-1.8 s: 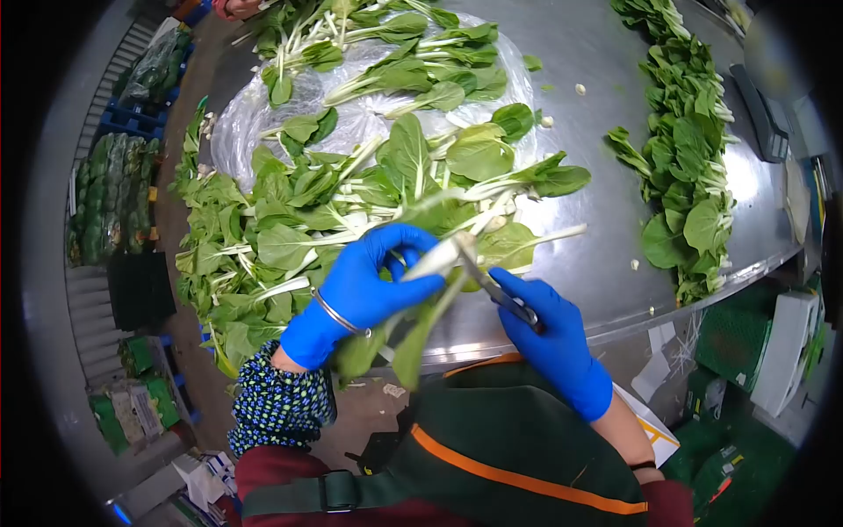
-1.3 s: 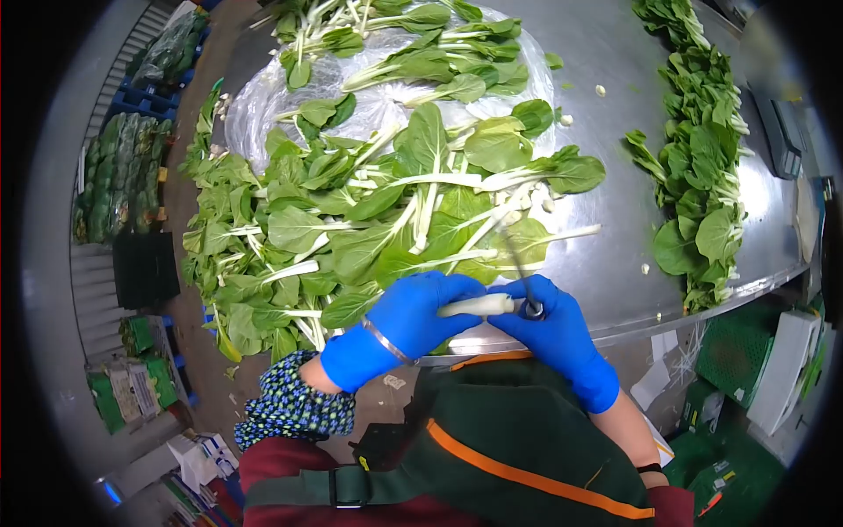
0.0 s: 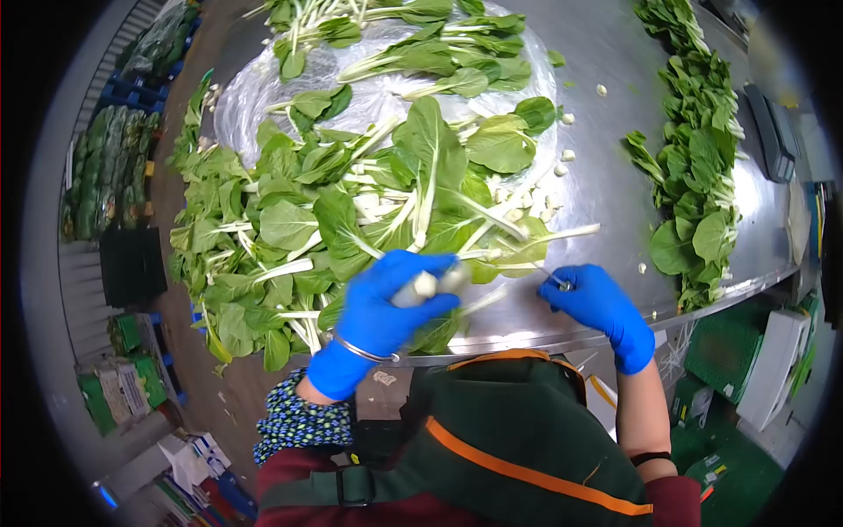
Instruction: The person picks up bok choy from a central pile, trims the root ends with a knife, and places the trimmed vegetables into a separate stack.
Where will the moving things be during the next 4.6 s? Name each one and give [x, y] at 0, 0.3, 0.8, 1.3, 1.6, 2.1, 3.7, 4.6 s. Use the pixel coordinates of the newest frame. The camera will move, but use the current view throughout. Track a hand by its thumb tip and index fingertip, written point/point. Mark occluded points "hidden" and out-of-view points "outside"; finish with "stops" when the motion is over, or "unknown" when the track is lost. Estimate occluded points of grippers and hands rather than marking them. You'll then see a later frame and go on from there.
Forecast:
curved knife with red handle: [549, 275] [431, 213] [433, 245] [500, 271] [347, 257] [349, 135] [408, 227] [441, 208]
bunch of bok choy: [421, 300] [313, 318] [376, 292] [314, 310] [328, 314] [230, 334] [327, 315] [292, 300]
left hand: [453, 297]/[443, 268] [303, 285]/[306, 266] [397, 281]/[376, 253] [334, 306]/[321, 281] [344, 317]/[331, 306] [220, 336]/[224, 293] [352, 315]/[329, 281] [235, 269]/[246, 243]
right hand: [540, 286]/[540, 275] [444, 214]/[429, 198] [401, 274]/[402, 261] [490, 280]/[491, 267] [341, 314]/[344, 284] [365, 139]/[352, 123] [374, 261]/[390, 237] [440, 216]/[452, 208]

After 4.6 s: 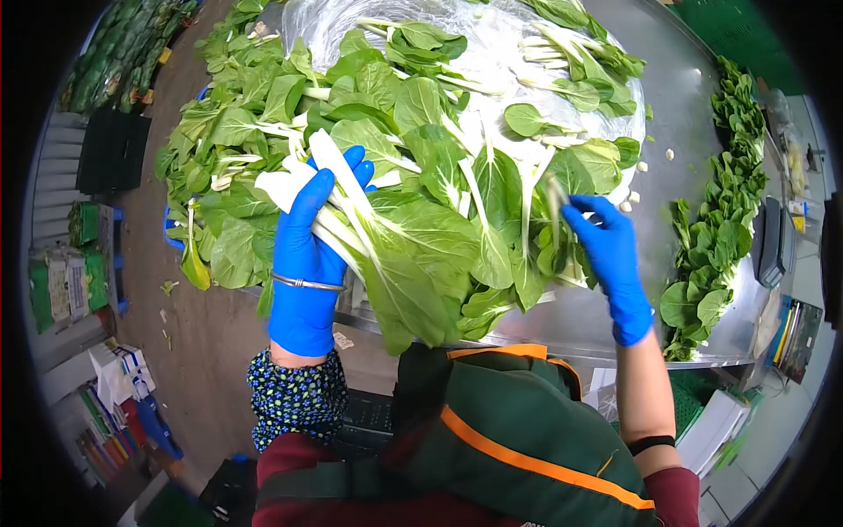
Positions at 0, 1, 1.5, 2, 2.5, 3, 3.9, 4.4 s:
curved knife with red handle: [564, 204] [618, 217] [568, 221] [570, 194] [432, 50] [520, 23] [623, 286] [735, 318]
bunch of bok choy: [382, 244] [406, 236] [459, 270] [422, 229] [344, 267] [319, 275] [552, 267] [718, 270]
left hand: [325, 176]/[329, 150] [450, 253]/[456, 210] [506, 264]/[495, 246] [452, 205]/[441, 155] [366, 218]/[352, 196] [311, 229]/[296, 203] [637, 230]/[618, 205] [550, 218]/[566, 212]
right hand: [566, 212]/[571, 209] [571, 231]/[568, 220] [575, 244]/[568, 220] [547, 227]/[550, 212] [437, 69]/[442, 65] [492, 35]/[489, 39] [606, 312]/[621, 263] [750, 300]/[743, 298]

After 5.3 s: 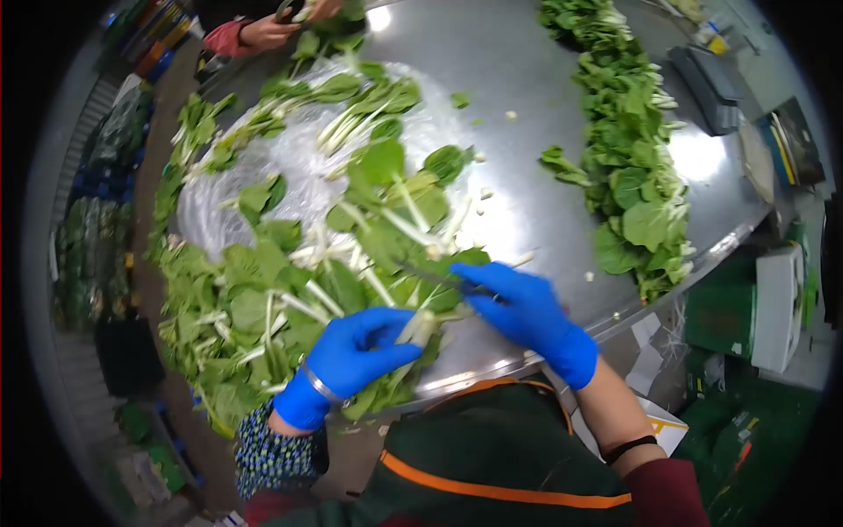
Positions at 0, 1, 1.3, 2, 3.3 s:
curved knife with red handle: [450, 281] [483, 293] [551, 277] [581, 233] [513, 235]
small bok choy: [402, 358] [487, 281] [480, 253] [580, 182] [584, 244]
long-stemmed bok choy: [257, 198] [257, 198] [257, 198] [236, 198] [450, 291]
left hand: [414, 351]/[414, 321] [444, 304]/[442, 288] [470, 269]/[461, 239] [222, 193]/[219, 186] [390, 281]/[392, 239]
right hand: [472, 303]/[461, 271] [476, 306]/[468, 280] [540, 248]/[532, 249] [566, 221]/[563, 212] [476, 240]/[465, 228]

